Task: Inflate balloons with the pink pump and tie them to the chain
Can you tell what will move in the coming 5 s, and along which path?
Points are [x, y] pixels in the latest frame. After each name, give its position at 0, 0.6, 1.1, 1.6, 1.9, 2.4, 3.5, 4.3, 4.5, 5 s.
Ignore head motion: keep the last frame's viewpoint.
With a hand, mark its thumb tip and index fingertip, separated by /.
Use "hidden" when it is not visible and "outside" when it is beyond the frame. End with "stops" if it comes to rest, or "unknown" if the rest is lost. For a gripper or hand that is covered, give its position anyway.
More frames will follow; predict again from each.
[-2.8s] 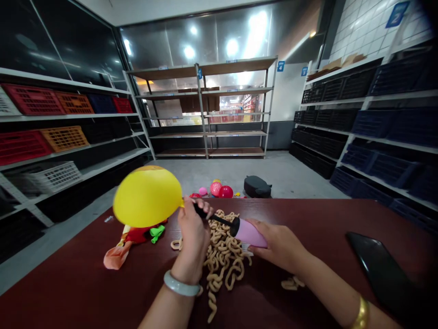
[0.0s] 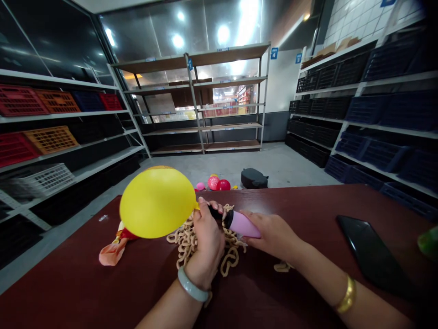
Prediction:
yellow balloon: [158, 202] [91, 214] [153, 206] [142, 194] [114, 212] [165, 207] [160, 214] [173, 192] [161, 211] [114, 206]
pink hand pump: [244, 225] [250, 217] [248, 222] [251, 223] [259, 223] [258, 227] [256, 227] [258, 227] [255, 228] [258, 224]
left hand: [202, 197]/[210, 208] [158, 188]/[168, 196] [203, 197]/[210, 205] [197, 192]/[203, 201] [173, 188]/[181, 196] [225, 201]/[228, 210] [222, 198]/[226, 209] [215, 199]/[221, 208] [221, 201]/[229, 212] [177, 187]/[183, 195]
right hand: [246, 238]/[240, 212] [253, 229]/[246, 205] [244, 233]/[250, 216] [239, 231]/[246, 218] [248, 231]/[255, 217] [242, 236]/[251, 224] [241, 236]/[250, 223] [246, 235]/[252, 220] [241, 236]/[249, 222] [248, 231]/[255, 219]

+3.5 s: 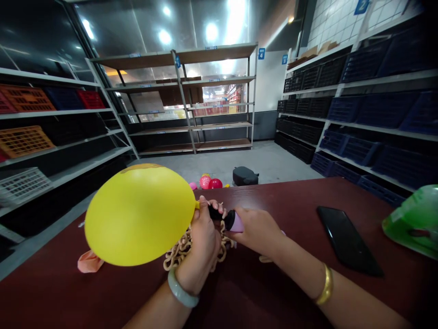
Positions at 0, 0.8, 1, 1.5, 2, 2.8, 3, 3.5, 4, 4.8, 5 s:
yellow balloon: [140, 215] [155, 192] [141, 211] [89, 209] [152, 193] [101, 201] [151, 197] [100, 192] [122, 209] [92, 205] [98, 229]
pink hand pump: [240, 222] [243, 222] [240, 223] [243, 219] [240, 223] [243, 221] [239, 224] [241, 220] [243, 220] [247, 214] [246, 216]
left hand: [206, 196]/[211, 206] [199, 197]/[206, 205] [205, 198]/[213, 209] [160, 187]/[166, 194] [204, 199]/[213, 209] [181, 191]/[187, 200] [201, 196]/[208, 207] [168, 186]/[175, 196] [190, 195]/[197, 203] [160, 188]/[169, 195] [182, 192]/[189, 200]
right hand: [227, 232]/[236, 218] [231, 230]/[238, 216] [227, 232]/[235, 218] [234, 227]/[240, 214] [228, 233]/[235, 219] [232, 230]/[240, 213] [228, 233]/[237, 218] [232, 230]/[241, 217] [232, 231]/[240, 215] [236, 223]/[243, 206] [235, 226]/[243, 209]

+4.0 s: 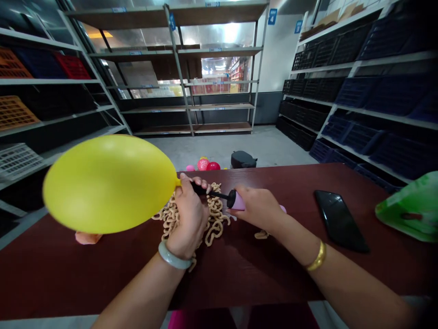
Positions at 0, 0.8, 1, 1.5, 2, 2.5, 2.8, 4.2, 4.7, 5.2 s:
yellow balloon: [110, 184] [74, 177] [83, 202] [90, 180] [85, 184] [108, 174] [59, 173] [56, 194] [138, 169] [122, 166]
left hand: [186, 172]/[193, 182] [153, 164]/[163, 173] [177, 170]/[185, 178] [180, 168]/[190, 177] [169, 168]/[177, 176] [190, 171]/[200, 182] [151, 161]/[163, 170] [154, 165]/[165, 173] [205, 176]/[211, 182] [197, 174]/[203, 180]
right hand: [229, 210]/[237, 196] [233, 202]/[241, 187] [232, 205]/[240, 190] [224, 210]/[233, 193] [232, 205]/[241, 190] [224, 210]/[233, 195] [229, 207]/[238, 194] [231, 207]/[237, 190] [228, 208]/[226, 183] [228, 208]/[226, 187]

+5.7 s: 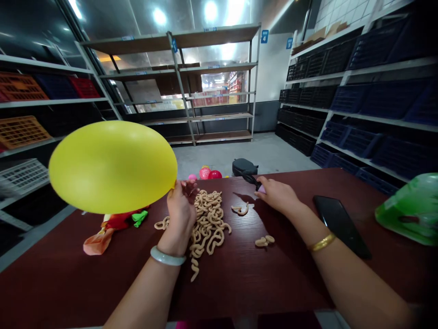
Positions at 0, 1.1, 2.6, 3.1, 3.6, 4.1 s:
yellow balloon: [113, 167] [252, 150] [142, 163] [141, 159] [164, 157] [190, 151]
pink hand pump: [268, 191] [280, 204] stops
short beige cord piece: hidden hidden [189, 187] [193, 188] [203, 189] [195, 185]
left hand: [181, 179]/[184, 186] [241, 202]/[244, 220] [164, 174]/[167, 176] [179, 176]/[181, 178] [191, 179]/[192, 180] [194, 180]/[196, 182]
right hand: [257, 193]/[259, 181] [237, 196]/[230, 196] [187, 183]/[190, 186] [188, 177]/[193, 181] [190, 175]/[196, 184] [197, 186]/[197, 186]

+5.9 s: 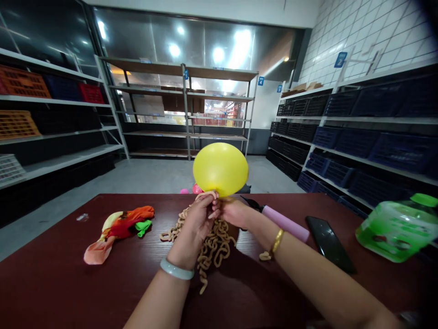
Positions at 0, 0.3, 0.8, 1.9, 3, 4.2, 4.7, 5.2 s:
yellow balloon: [220, 170] [203, 157] [210, 179] [225, 177] [222, 168] [224, 166] [230, 157] [213, 167]
short beige cord piece: [214, 196] [209, 194] [216, 198] [229, 208] [230, 207] [235, 205] [231, 205] [239, 211]
left hand: [218, 196]/[215, 197] [214, 196]/[210, 197] [216, 193]/[215, 201] [230, 203]/[233, 204] [232, 203]/[233, 207] [233, 202]/[234, 206] [229, 201]/[230, 204] [236, 205]/[235, 215]
right hand: [211, 198]/[209, 205] [205, 195]/[204, 204] [222, 201]/[222, 204] [234, 203]/[235, 205] [236, 203]/[233, 206] [239, 200]/[237, 201] [238, 202]/[242, 206] [239, 197]/[238, 202]

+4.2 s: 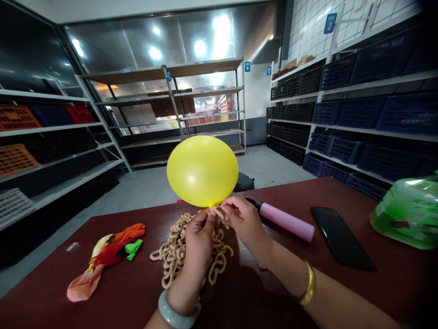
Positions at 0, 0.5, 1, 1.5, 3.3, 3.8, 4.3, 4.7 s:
yellow balloon: [203, 171] [209, 160] [191, 174] [200, 183] hidden hidden hidden hidden
pink hand pump: [281, 219] [281, 219] [281, 219] [281, 219] [281, 219] [281, 219] [281, 219] [270, 213]
short beige cord piece: [220, 215] [217, 215] [227, 220] [237, 217] hidden hidden hidden hidden
orange uninflated balloon: [127, 235] [127, 235] [127, 235] [127, 235] [127, 235] [166, 216] [198, 205] [189, 208]
left hand: [217, 212]/[221, 215] [214, 210]/[218, 213] [224, 213]/[224, 224] [234, 216]/[233, 228] unknown
right hand: [224, 207]/[222, 210] [223, 211]/[228, 215] [225, 205]/[225, 209] [233, 195]/[237, 203] unknown

